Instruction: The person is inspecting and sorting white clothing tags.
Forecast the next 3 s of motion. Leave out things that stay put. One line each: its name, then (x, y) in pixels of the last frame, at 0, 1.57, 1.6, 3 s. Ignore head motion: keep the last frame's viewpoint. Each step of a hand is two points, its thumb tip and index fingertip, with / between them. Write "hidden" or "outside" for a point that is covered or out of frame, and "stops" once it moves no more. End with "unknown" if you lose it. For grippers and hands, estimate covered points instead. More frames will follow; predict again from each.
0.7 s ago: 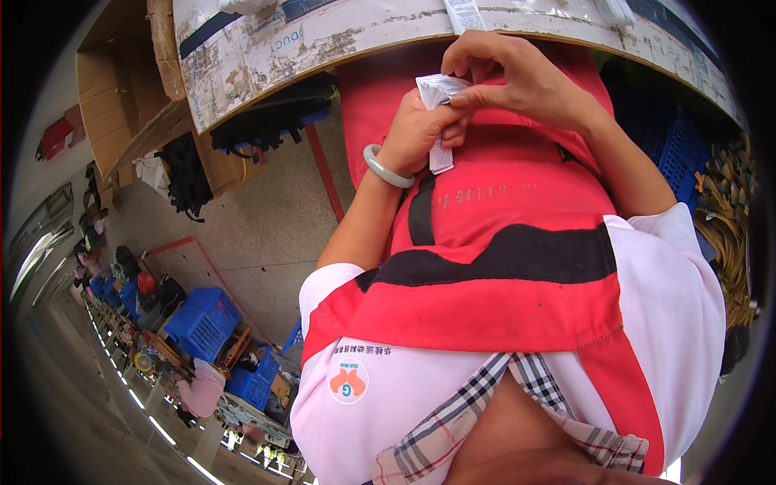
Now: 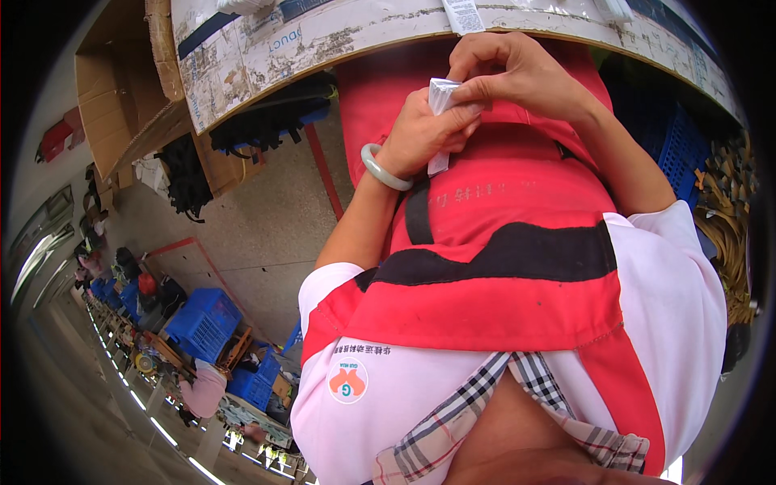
right hand: (462, 98)/(454, 84) (463, 87)/(461, 77) (462, 87)/(459, 76) (462, 77)/(457, 67)

